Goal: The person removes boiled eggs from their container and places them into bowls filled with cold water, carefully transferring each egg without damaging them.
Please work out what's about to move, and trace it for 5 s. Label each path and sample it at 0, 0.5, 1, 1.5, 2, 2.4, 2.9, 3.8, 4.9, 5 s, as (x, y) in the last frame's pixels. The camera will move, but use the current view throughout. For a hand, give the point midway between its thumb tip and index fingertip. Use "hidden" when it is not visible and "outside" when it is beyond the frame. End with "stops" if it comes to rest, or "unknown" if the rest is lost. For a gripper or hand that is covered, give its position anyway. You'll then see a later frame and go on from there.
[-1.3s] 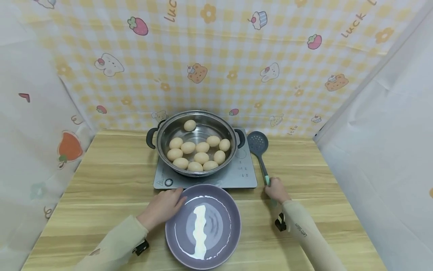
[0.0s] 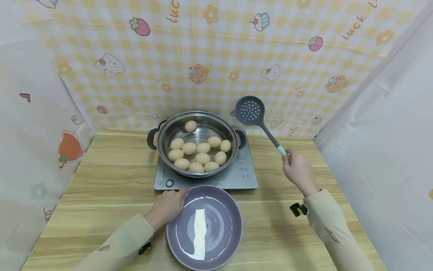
gray slotted spoon with mint handle: (262, 126) (228, 118) (219, 127) (210, 129) (204, 136) (200, 139) (198, 146) (200, 158) (231, 172) (233, 175)
light brown egg: (177, 144) (177, 144) (177, 144) (177, 144) (172, 147) (172, 154) (176, 152) (177, 156) (204, 169) (206, 173)
light brown egg: (176, 155) (176, 155) (176, 155) (176, 155) (176, 155) (179, 163) (187, 167) stops
right hand: (283, 154) (255, 141) (242, 140) (234, 142) (228, 148) (225, 151) (226, 159) (226, 171) (269, 191) (273, 196)

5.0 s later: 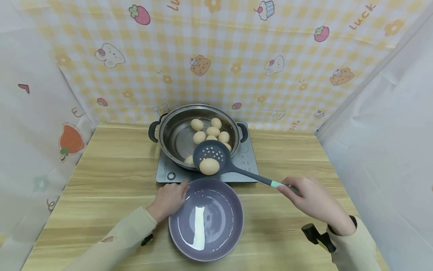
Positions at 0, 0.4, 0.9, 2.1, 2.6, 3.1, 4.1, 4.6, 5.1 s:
gray slotted spoon with mint handle: (236, 169) (241, 188) (237, 206) (229, 216) (229, 213) (235, 201) (218, 147) (209, 154) (210, 158)
light brown egg: (209, 166) (212, 186) (210, 211) (208, 226) (208, 194) stops
right hand: (276, 191) (284, 213) (278, 230) (270, 236) (270, 232) (276, 221) (250, 172) (241, 176) (240, 177)

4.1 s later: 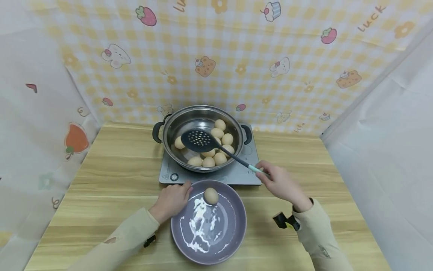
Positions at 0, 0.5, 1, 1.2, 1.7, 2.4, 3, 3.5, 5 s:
gray slotted spoon with mint handle: (222, 149) (213, 156) (213, 159) (213, 159) (213, 162) (215, 163) (232, 160) (244, 183) (239, 226)
light brown egg: (195, 161) (195, 161) (192, 162) (192, 161) (190, 159) (188, 156) (204, 151) (214, 175) (212, 238)
right hand: (254, 175) (244, 178) (243, 180) (243, 180) (241, 181) (243, 182) (266, 184) (285, 211) (283, 245)

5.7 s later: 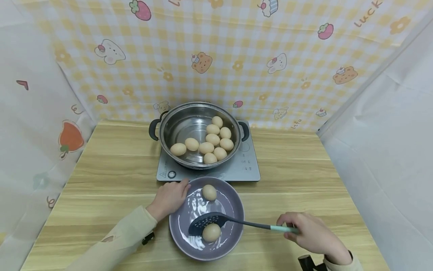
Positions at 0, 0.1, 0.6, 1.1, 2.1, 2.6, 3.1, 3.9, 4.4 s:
gray slotted spoon with mint handle: (234, 220) (234, 219) (234, 205) (231, 161) (205, 150) (208, 158) (213, 160) (216, 161) (227, 162)
light brown egg: (211, 233) (212, 230) (211, 214) stops
light brown egg: (178, 149) (178, 149) (178, 149) (178, 149) (182, 151) (190, 156) (191, 155) (191, 153) (201, 154)
right hand: (279, 235) (279, 233) (279, 222) (266, 190) (234, 174) (238, 180) (242, 181) (247, 182) (262, 186)

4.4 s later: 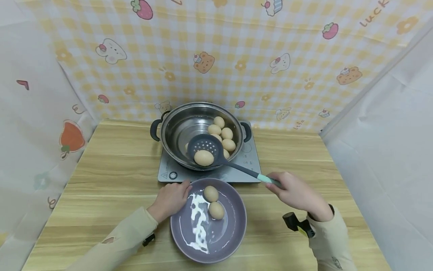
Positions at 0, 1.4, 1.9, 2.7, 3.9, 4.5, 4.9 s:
gray slotted spoon with mint handle: (229, 164) (248, 211) (249, 213) (249, 207) (213, 149) (214, 159) (214, 161)
light brown egg: (204, 158) (223, 218) (228, 223) (207, 216) stops
right hand: (265, 188) (292, 231) (293, 232) (297, 226) (242, 175) (242, 182) (244, 183)

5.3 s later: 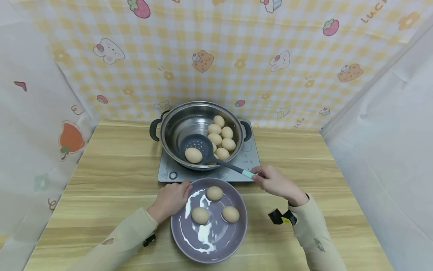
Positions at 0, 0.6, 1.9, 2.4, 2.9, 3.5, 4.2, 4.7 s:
gray slotted spoon with mint handle: (220, 162) (235, 162) (247, 209) (246, 211) (246, 211) (247, 188) (236, 147) (232, 152)
light brown egg: (194, 155) (207, 155) (219, 218) (220, 221) (220, 240) stops
right hand: (249, 181) (269, 186) (290, 230) (289, 231) (289, 229) (291, 210) (268, 172) (267, 171)

